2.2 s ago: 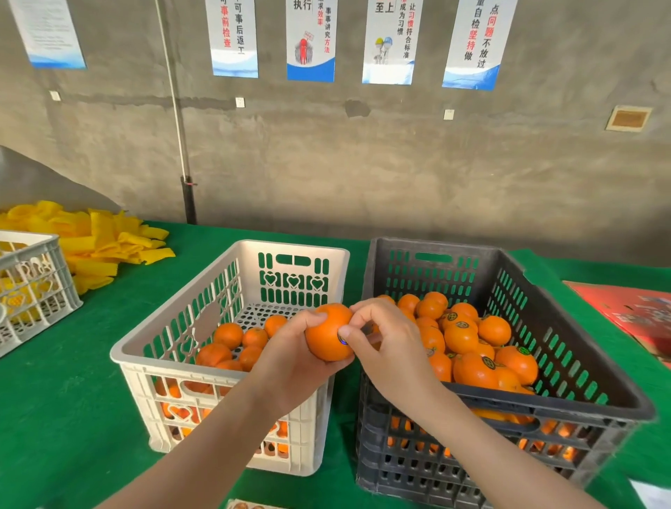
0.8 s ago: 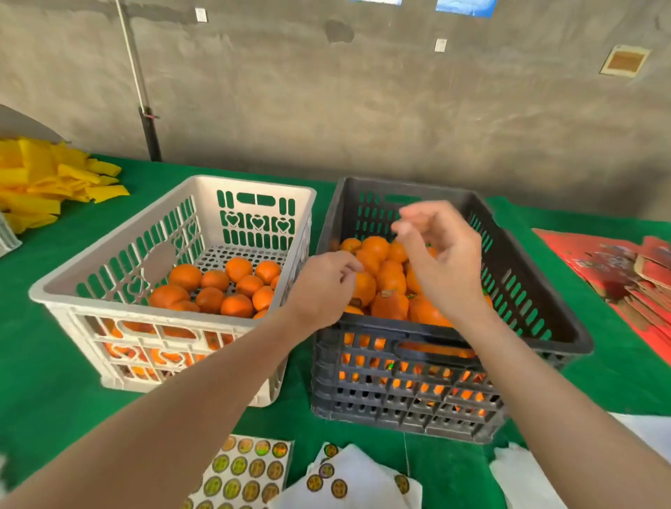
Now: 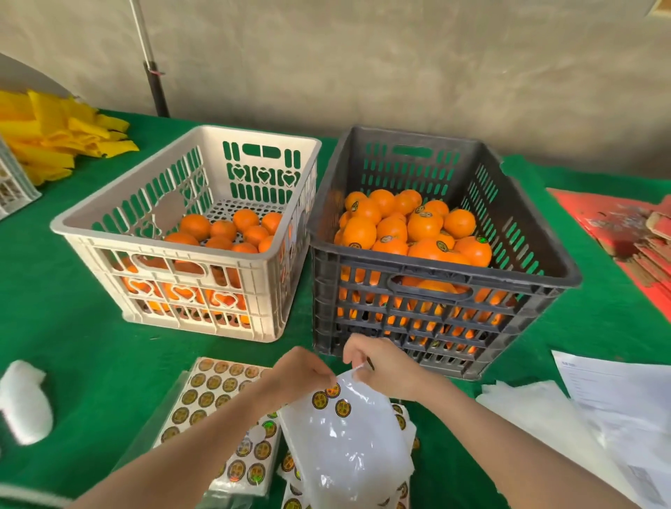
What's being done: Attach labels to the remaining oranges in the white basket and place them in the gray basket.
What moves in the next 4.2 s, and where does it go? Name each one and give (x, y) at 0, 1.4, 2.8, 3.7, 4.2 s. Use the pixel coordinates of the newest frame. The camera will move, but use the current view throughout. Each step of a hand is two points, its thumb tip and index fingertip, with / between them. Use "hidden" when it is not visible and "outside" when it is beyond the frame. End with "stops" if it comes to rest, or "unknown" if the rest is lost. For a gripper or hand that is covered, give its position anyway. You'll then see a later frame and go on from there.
orange: hidden hidden (223, 208) (283, 196) (292, 204)
nearly empty sticker sheet: (346, 441) (324, 416) stops
round holographic sticker: (332, 389) (290, 295) hidden (276, 178) (288, 189)
left hand: (333, 381)/(335, 382) (318, 356)/(326, 346) (214, 209)/(214, 182) (253, 140)/(283, 154) (270, 154)/(296, 162)
right hand: (357, 365)/(346, 363) (295, 298)/(296, 303) (229, 184)/(234, 126) (270, 165)/(280, 171) (274, 182)/(294, 145)

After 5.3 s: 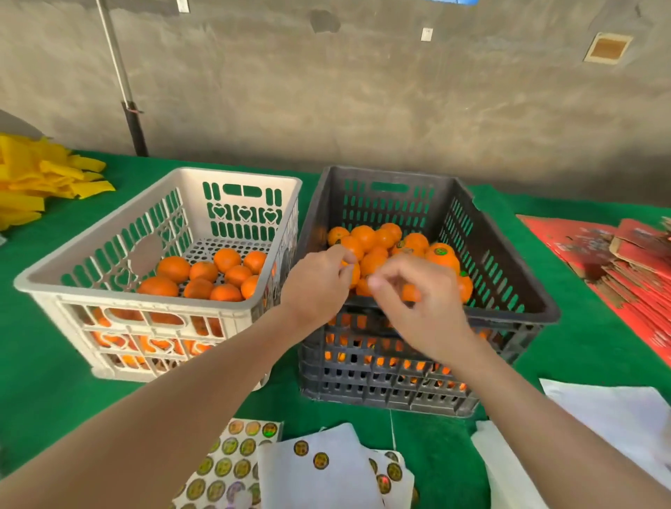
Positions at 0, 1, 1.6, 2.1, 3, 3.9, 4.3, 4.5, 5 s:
orange: hidden hidden hidden hidden (174, 242) (211, 218) (228, 245) (237, 250) (276, 232)
nearly empty sticker sheet: (318, 472) (336, 497) outside hidden hidden hidden hidden hidden hidden
round holographic sticker: hidden hidden (308, 421) (269, 328) (215, 199) (230, 153) (230, 245) (241, 248) (283, 235)
left hand: (349, 256)/(352, 250) (315, 424)/(315, 428) (319, 442)/(319, 438) (126, 229)/(136, 225) (178, 272)/(190, 231) (212, 198)/(240, 210) (221, 206)/(256, 233) (227, 209)/(265, 234) (261, 201)/(293, 222)
right hand: (367, 275)/(371, 287) (331, 433)/(329, 426) (311, 407)/(315, 407) (206, 245)/(173, 202) (224, 215)/(223, 203) (204, 216)/(243, 169) (239, 240)/(241, 246) (245, 243)/(251, 249) (266, 247)/(290, 195)

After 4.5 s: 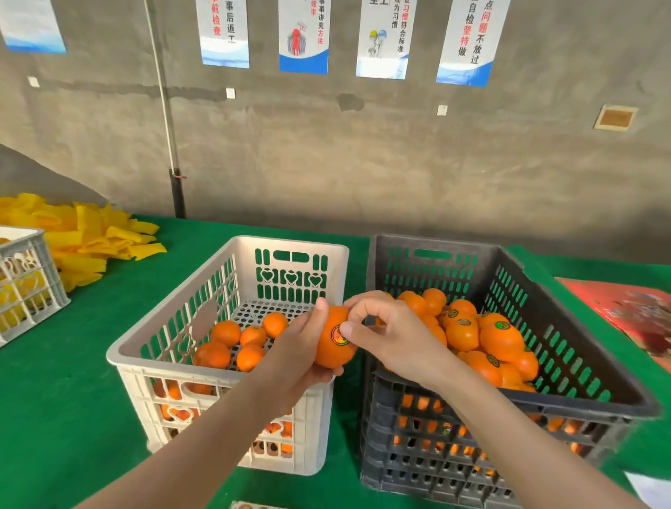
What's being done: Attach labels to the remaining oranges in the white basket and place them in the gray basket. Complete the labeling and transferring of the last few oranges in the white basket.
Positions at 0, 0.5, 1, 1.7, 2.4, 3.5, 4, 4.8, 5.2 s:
orange: (335, 336) (380, 323) (533, 373) (528, 380) stops
orange: hidden hidden hidden hidden hidden hidden hidden (260, 304) (286, 301)
round holographic sticker: (340, 335) (380, 325) (447, 351) (514, 377) stops
round holographic sticker: hidden hidden hidden outside outside hidden hidden hidden (316, 261)
left hand: (325, 295)/(345, 314) (362, 291)/(376, 304) (426, 343)/(426, 328) (413, 392)/(418, 367) outside (263, 341)/(280, 333) (228, 331)/(231, 324) (259, 297)/(254, 292) (269, 308)/(295, 287)
right hand: (337, 327)/(346, 334) (362, 333)/(382, 282) (518, 390)/(519, 339) outside outside/(407, 497) (317, 312)/(308, 279) (287, 321)/(263, 278) (295, 295)/(299, 252) (306, 304)/(318, 269)

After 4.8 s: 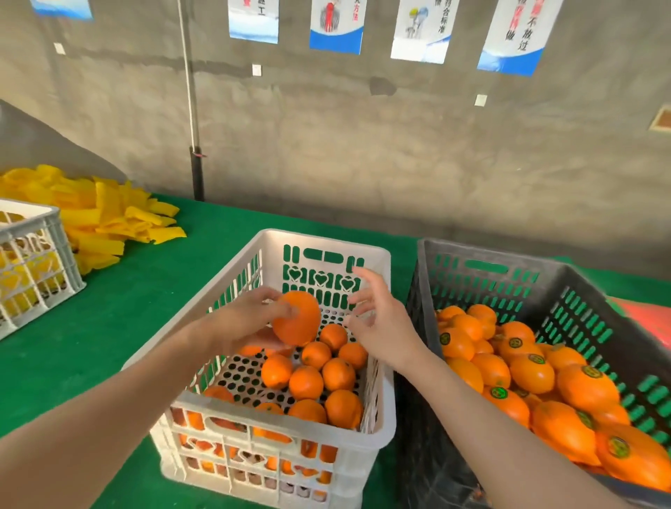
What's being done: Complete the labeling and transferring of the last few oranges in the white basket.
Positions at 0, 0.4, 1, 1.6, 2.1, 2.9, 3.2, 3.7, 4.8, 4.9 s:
orange: (296, 318) (340, 331) (408, 385) (434, 410) (497, 371) (506, 339) stops
round holographic sticker: hidden (393, 290) (477, 434) (495, 449) (578, 399) hidden hidden hidden hidden hidden
left hand: (299, 315)/(291, 305) (335, 358)/(354, 316) (432, 361)/(436, 375) (475, 401)/(469, 395) (502, 348)/(514, 355) (499, 385)/(495, 392) (539, 420)/(527, 391) outside outside outside
right hand: (342, 316)/(350, 264) (373, 345)/(391, 299) (469, 420)/(482, 441) (493, 440)/(526, 464) (510, 437)/(562, 337) (536, 310)/(537, 287) outside outside outside outside

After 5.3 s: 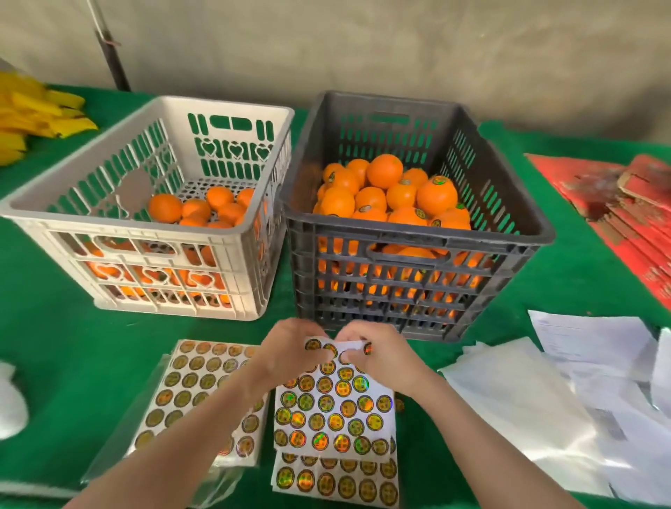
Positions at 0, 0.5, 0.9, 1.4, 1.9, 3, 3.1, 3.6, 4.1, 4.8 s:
orange: hidden hidden hidden hidden hidden (211, 163) (211, 158) (238, 168) (272, 180) (423, 168)
full sticker sheet: (334, 400) (330, 379) (333, 398) (325, 366) stops
round holographic sticker: hidden (369, 350) (374, 368) (316, 288) hidden (221, 125) (211, 129) (222, 150) (267, 159) hidden
left hand: (329, 351)/(326, 344) (299, 344)/(297, 351) (307, 353)/(301, 352) (328, 340)/(326, 311) (154, 175)/(165, 169) (197, 163)/(203, 111) (185, 159)/(203, 122) (205, 126)/(240, 135) (253, 140)/(287, 147) (349, 189)/(348, 180)
right hand: (341, 352)/(335, 344) (367, 349)/(365, 334) (374, 368)/(374, 366) (318, 288)/(319, 274) (208, 158)/(187, 136) (216, 116)/(211, 118) (204, 117)/(202, 120) (216, 137)/(209, 135) (235, 154)/(252, 93) (416, 177)/(436, 144)

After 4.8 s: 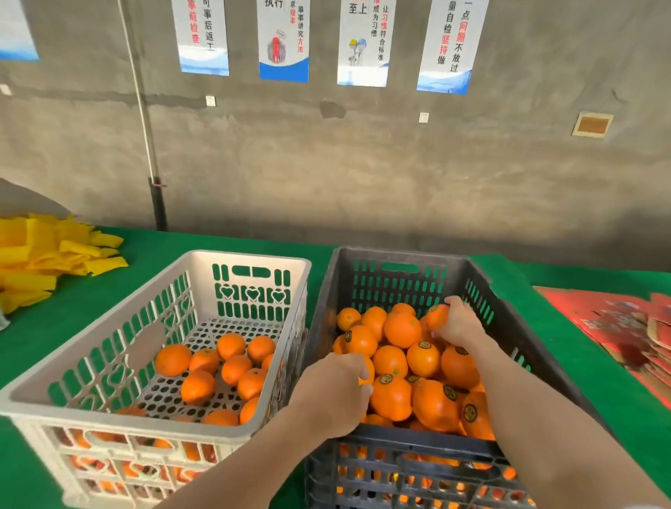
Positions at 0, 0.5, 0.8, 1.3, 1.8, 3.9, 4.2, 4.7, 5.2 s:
orange: (439, 318) (423, 310) (413, 306) stops
orange: hidden hidden hidden hidden hidden (218, 393) (211, 335) (238, 327) (275, 356)
round holographic sticker: hidden hidden hidden hidden hidden (230, 291) (252, 275) (270, 275) (284, 371)
left hand: (370, 372)/(368, 357) (368, 372)/(356, 382) (364, 376)/(362, 375) outside/(321, 508) outside (226, 392)/(233, 374) (210, 366)/(218, 311) (238, 313)/(247, 291) (266, 355)/(292, 317)
right hand: (435, 334)/(450, 299) (381, 318)/(376, 317) outside outside outside (244, 325)/(227, 287) (238, 321)/(254, 276) (243, 351)/(266, 282) (288, 367)/(288, 377)

